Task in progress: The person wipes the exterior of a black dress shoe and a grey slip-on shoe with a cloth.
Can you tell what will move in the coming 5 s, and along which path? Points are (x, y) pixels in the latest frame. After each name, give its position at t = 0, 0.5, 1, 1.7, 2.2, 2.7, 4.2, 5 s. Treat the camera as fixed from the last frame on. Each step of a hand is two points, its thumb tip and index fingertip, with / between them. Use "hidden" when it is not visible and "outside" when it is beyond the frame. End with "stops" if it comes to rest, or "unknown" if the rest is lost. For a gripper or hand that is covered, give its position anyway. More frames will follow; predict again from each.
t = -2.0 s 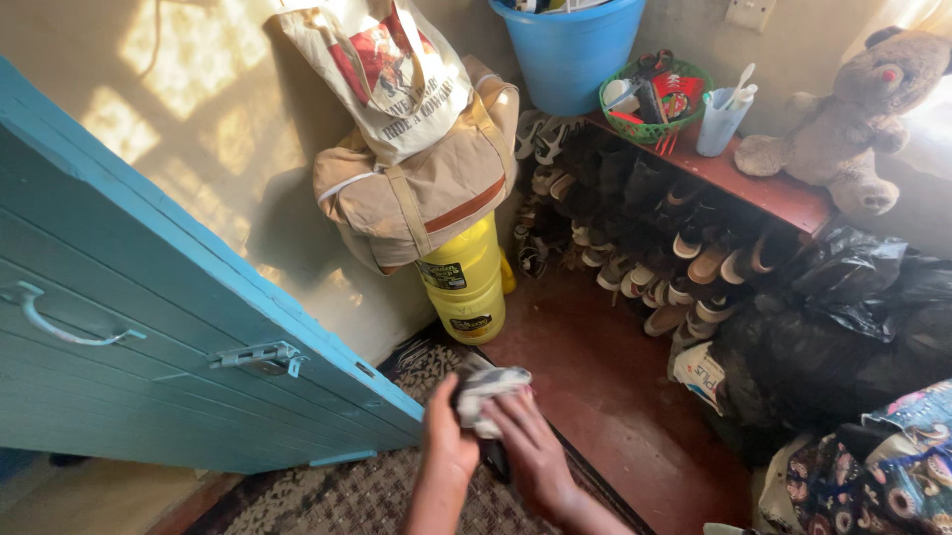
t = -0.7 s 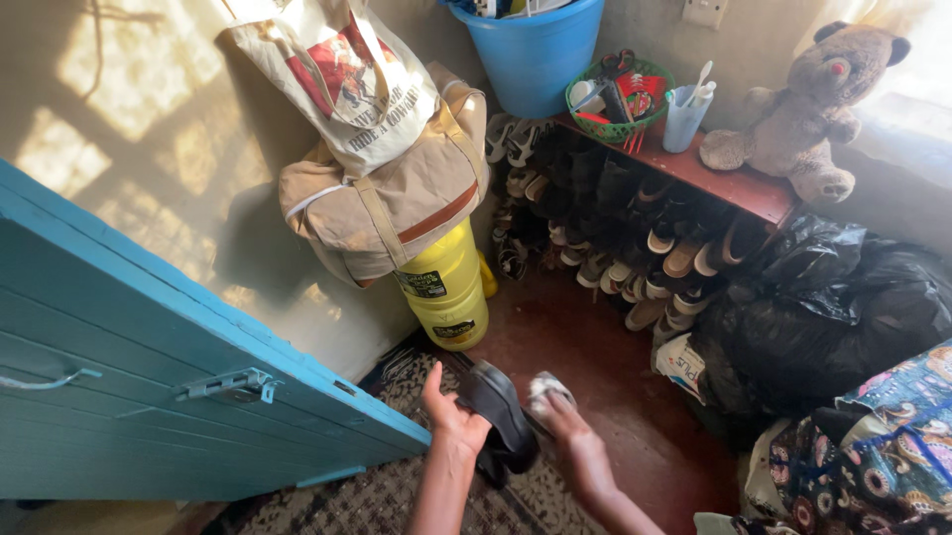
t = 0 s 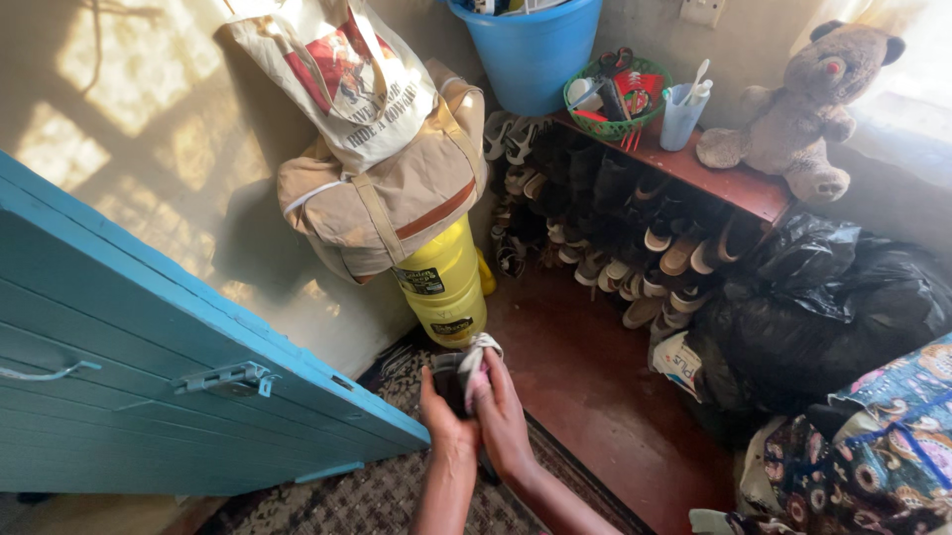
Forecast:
grey slip-on shoe: (451, 383) (461, 384) (454, 379) (467, 411) (481, 406) (462, 415) (482, 367) (469, 374)
white patterned cloth: (478, 364) (505, 375) (488, 363) (481, 373) (482, 393) (470, 398) (511, 321) (503, 350)
left hand: (424, 369)/(455, 359) (427, 361)/(448, 355) (419, 362)/(449, 353) (460, 373)/(470, 378) (506, 418)/(506, 392) (480, 412)/(490, 401) (493, 438)/(507, 382) (487, 445)/(501, 382)
right hand: (483, 384)/(488, 351) (502, 380)/(488, 369) (486, 385)/(480, 361) (501, 387)/(487, 363) (494, 403)/(490, 383) (480, 414)/(480, 395) (507, 342)/(502, 340) (509, 366)/(500, 349)

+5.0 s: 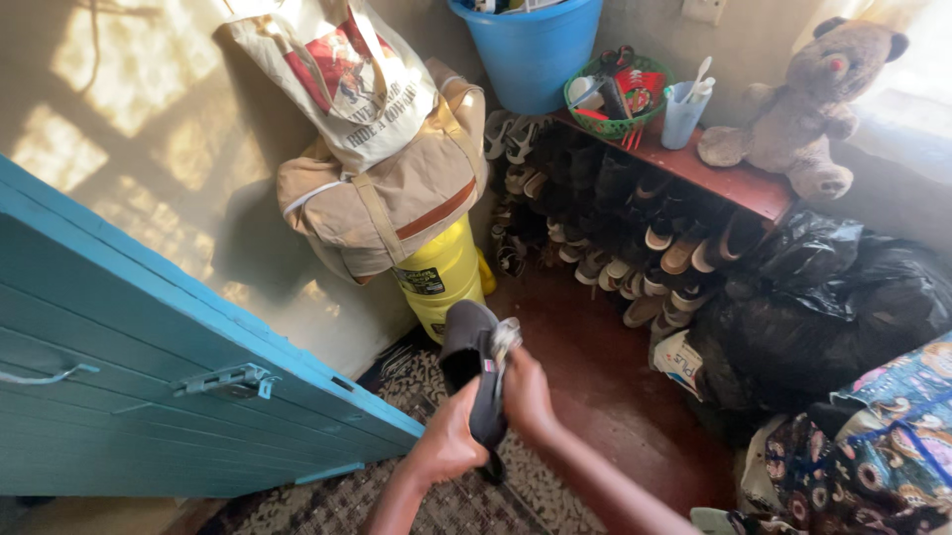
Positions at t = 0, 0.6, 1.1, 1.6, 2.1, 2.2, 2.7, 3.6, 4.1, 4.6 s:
grey slip-on shoe: (472, 366) (487, 371) (468, 358) (445, 368) (443, 367) (458, 367) (477, 384) (453, 387) (464, 408) (483, 389)
white patterned cloth: (506, 342) (551, 328) (526, 354) (498, 381) (469, 410) (485, 351) (506, 338) (480, 377) (485, 362) (466, 384)
left hand: (489, 437)/(503, 374) (461, 455)/(495, 401) (467, 457)/(481, 397) (429, 369)/(442, 351) (413, 363)/(441, 350) (433, 367)/(457, 354) (452, 374)/(475, 363) (426, 380)/(452, 369) (441, 382)/(468, 373) (471, 419)/(484, 400)
right hand: (512, 358)/(502, 341) (548, 336)/(552, 323) (502, 389)/(504, 369) (480, 406)/(488, 380) (471, 422)/(465, 394) (488, 379)/(488, 349) (503, 366)/(509, 336) (480, 405)/(479, 372) (490, 387)/(485, 365) (504, 386)/(491, 364)

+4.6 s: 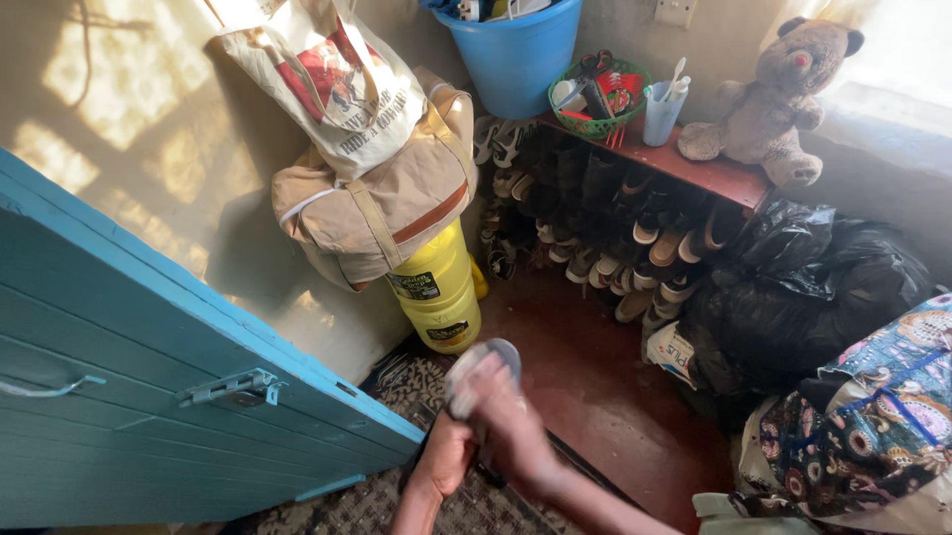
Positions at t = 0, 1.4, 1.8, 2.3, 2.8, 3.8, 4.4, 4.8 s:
grey slip-on shoe: (483, 389) (476, 410) (467, 350) (481, 327) (500, 334) (510, 396) (539, 306) (540, 295)
white patterned cloth: (469, 382) (517, 343) (485, 425) (519, 318) (547, 338) (577, 346) (569, 398) (575, 388)
left hand: (473, 420)/(484, 401) (428, 380)/(478, 370) (420, 341)/(455, 323) (443, 321)/(473, 306) (464, 323)/(487, 312) (549, 401)/(538, 389) (507, 295)/(525, 283) (519, 285)/(532, 273)
right hand: (505, 381)/(492, 361) (530, 363)/(519, 352) (488, 401)/(473, 386) (531, 355)/(535, 316) (545, 385)/(552, 347) (587, 364)/(577, 360) (561, 351)/(565, 358) (556, 363)/(561, 347)

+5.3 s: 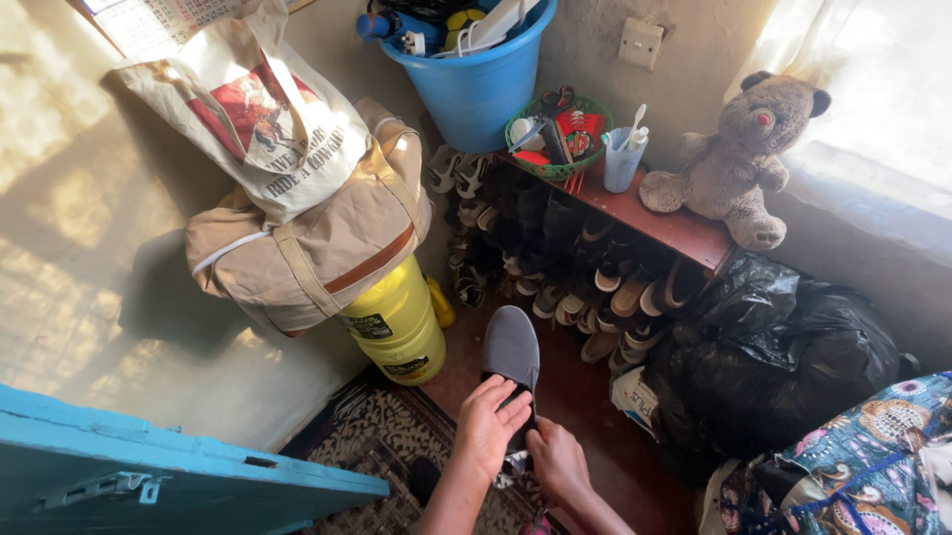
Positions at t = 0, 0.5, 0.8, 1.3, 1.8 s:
grey slip-on shoe: (510, 369) (512, 337) (488, 309) (468, 236) (465, 203)
white patterned cloth: (513, 465) (514, 421) (496, 383) (463, 294) (461, 231)
left hand: (503, 384)/(505, 374) (499, 378)/(480, 380) (484, 354)/(467, 361) (455, 275)/(457, 283) (446, 211)/(447, 221)
right hand: (534, 431)/(529, 428) (531, 385)/(528, 386) (508, 350)/(504, 351) (475, 270)/(477, 262) (471, 221)/(478, 213)

